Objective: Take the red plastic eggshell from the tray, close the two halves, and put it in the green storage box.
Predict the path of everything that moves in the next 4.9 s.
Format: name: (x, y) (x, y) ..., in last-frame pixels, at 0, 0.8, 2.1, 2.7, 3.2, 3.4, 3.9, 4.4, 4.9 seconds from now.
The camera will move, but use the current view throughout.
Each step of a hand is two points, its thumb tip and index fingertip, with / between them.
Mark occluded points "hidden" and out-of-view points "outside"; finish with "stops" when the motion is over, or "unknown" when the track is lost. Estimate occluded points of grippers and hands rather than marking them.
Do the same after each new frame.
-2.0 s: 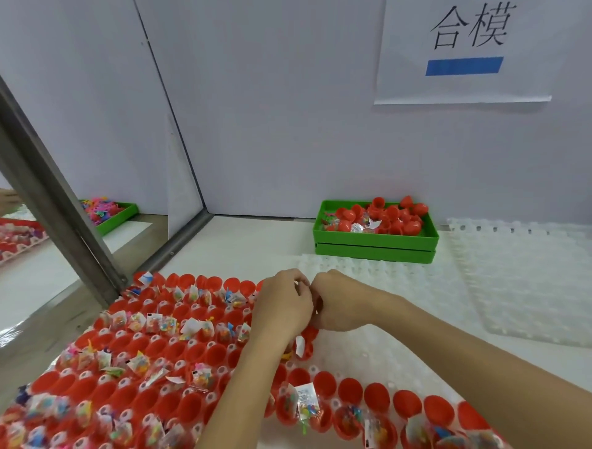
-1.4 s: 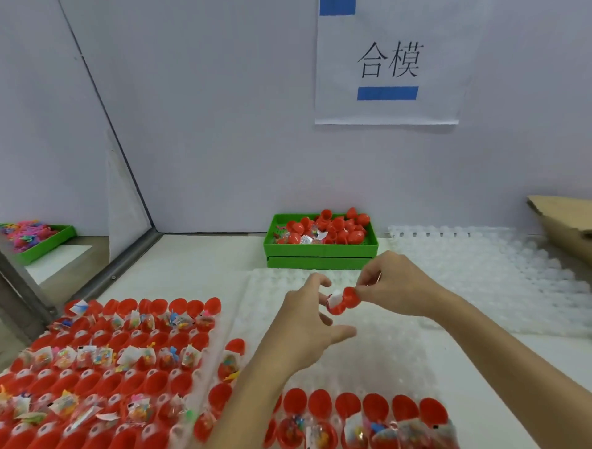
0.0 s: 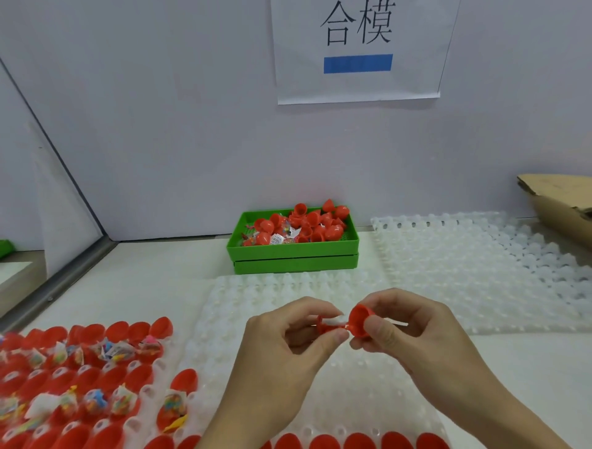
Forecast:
red plastic eggshell with white packet: (346, 323) (351, 323) (350, 321) (353, 319) (359, 323) (360, 322) (355, 332) (350, 329) (362, 322)
left hand: (350, 340)/(349, 319) (341, 328)/(355, 325) (341, 326)/(356, 308) (353, 339)/(351, 300) (363, 349)/(361, 302) (366, 348)/(358, 301) (347, 341)/(362, 310) (356, 339)/(357, 291) (370, 334)/(356, 289)
right hand: (364, 323)/(354, 314) (350, 341)/(350, 308) (353, 341)/(351, 304) (358, 340)/(351, 305) (361, 336)/(360, 314) (362, 337)/(362, 311) (361, 345)/(354, 325) (361, 338)/(343, 313) (366, 332)/(345, 299)

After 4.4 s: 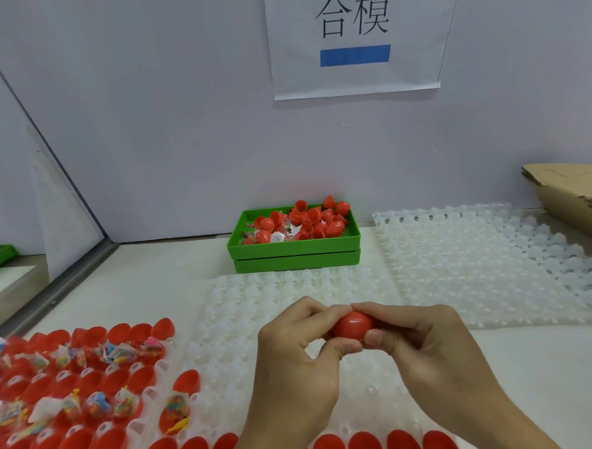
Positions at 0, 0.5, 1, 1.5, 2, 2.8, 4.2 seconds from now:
red plastic eggshell with white packet: (352, 327) (364, 319) (362, 335) (372, 322) (365, 318) (361, 333) (360, 310)
left hand: (359, 336)/(358, 288) (373, 332)/(357, 286) (353, 340)/(372, 314) (379, 348)/(378, 294) (391, 332)/(370, 307) (396, 358)/(379, 303) (358, 325)/(361, 291)
right hand: (364, 335)/(345, 311) (368, 330)/(346, 296) (358, 340)/(338, 316) (371, 339)/(353, 287) (385, 340)/(340, 297) (360, 336)/(337, 320) (373, 324)/(363, 307)

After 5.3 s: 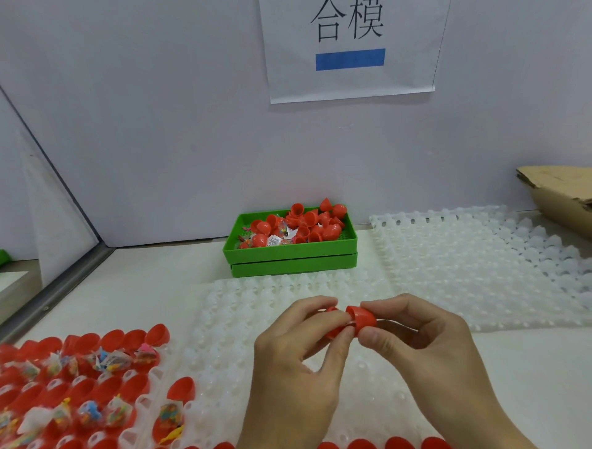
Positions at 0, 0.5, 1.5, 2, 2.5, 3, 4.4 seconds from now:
red plastic eggshell with white packet: (351, 320) (351, 321) (353, 324) (351, 334) (356, 324) (358, 325) (363, 335)
left hand: (353, 324)/(359, 308) (348, 329)/(356, 317) (362, 343)/(358, 306) (358, 346)/(367, 333) (357, 349)/(355, 302) (364, 356)/(361, 306) (392, 366)/(374, 317)
right hand: (354, 343)/(356, 317) (357, 347)/(358, 321) (362, 336)/(360, 316) (360, 341)/(354, 320) (367, 342)/(365, 321) (367, 341)/(364, 314) (347, 352)/(342, 321)

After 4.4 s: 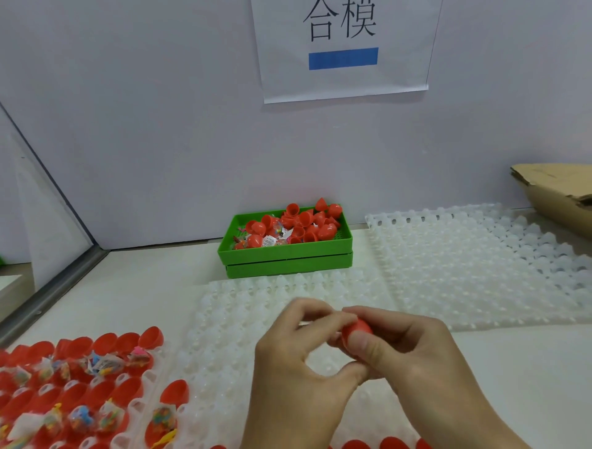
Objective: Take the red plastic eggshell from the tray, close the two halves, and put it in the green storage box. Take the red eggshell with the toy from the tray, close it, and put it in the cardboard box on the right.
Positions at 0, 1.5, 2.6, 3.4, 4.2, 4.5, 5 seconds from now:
red plastic eggshell with white packet: (356, 335) (351, 322) hidden hidden hidden hidden hidden
left hand: (385, 366)/(367, 317) (342, 336)/(354, 318) (268, 179)/(263, 201) (229, 202)/(232, 206) (188, 382)/(166, 377) (178, 374)/(180, 370) (177, 376)/(186, 367)
right hand: (340, 352)/(335, 321) (360, 345)/(352, 306) (282, 184)/(298, 192) (337, 196)/(338, 216) (417, 296)/(398, 295) (425, 298)/(406, 296) (414, 300)/(398, 300)

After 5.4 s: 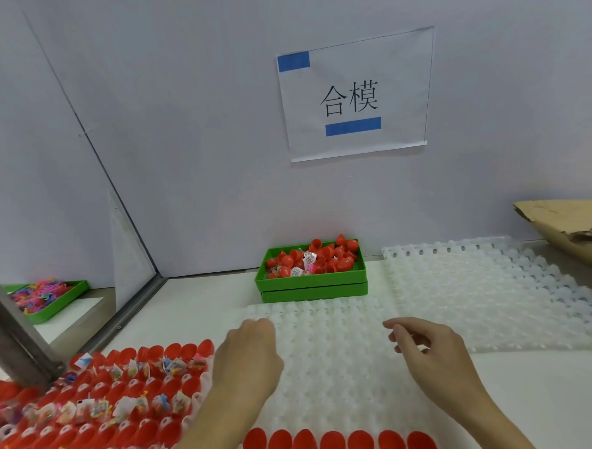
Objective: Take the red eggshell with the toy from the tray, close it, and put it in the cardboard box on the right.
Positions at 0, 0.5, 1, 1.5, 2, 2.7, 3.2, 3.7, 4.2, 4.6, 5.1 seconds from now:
red plastic eggshell with yellow toy: hidden hidden (375, 327) (362, 333) (350, 342) (364, 352) (362, 350) (365, 341) (372, 345) stops
left hand: (267, 343)/(269, 344) (381, 320)/(381, 280) (391, 362)/(365, 304) (366, 354)/(362, 335) (355, 357)/(351, 339) (370, 368)/(369, 347) (370, 363)/(364, 332) (368, 354)/(362, 332) (371, 364)/(367, 338) (373, 365)/(374, 336) (371, 361)/(374, 334)
right hand: (394, 329)/(380, 329) (383, 324)/(363, 330) (390, 320)/(374, 319) (381, 324)/(369, 317) (356, 336)/(363, 318) (367, 347)/(360, 344) (364, 345)/(354, 338) (386, 316)/(376, 303) (379, 366)/(374, 333) (368, 370)/(368, 337) (374, 364)/(368, 330)

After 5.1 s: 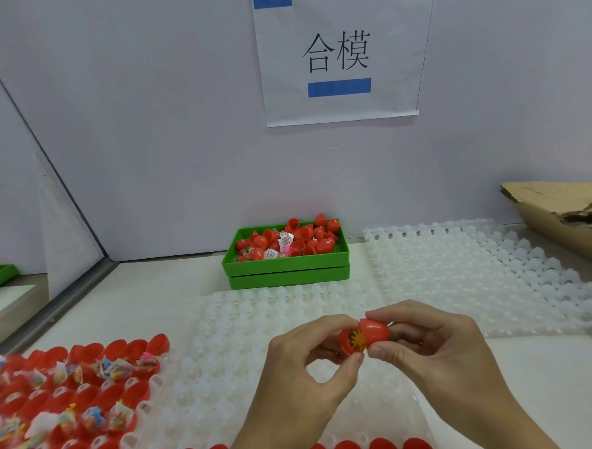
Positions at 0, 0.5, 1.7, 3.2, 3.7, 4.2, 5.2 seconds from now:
red plastic eggshell with yellow toy: (364, 337) (363, 338) (358, 342) (362, 343) (367, 333) (348, 327) (340, 327)
left hand: (363, 359)/(367, 326) (370, 357)/(361, 322) (367, 364)/(360, 317) (374, 349)/(377, 323) (367, 324)/(367, 309) (338, 331)/(372, 343) (357, 342)/(335, 327)
right hand: (369, 363)/(361, 322) (365, 367)/(358, 328) (363, 362)/(356, 329) (355, 353)/(340, 324) (350, 358)/(349, 317) (354, 357)/(350, 305) (332, 366)/(340, 311)

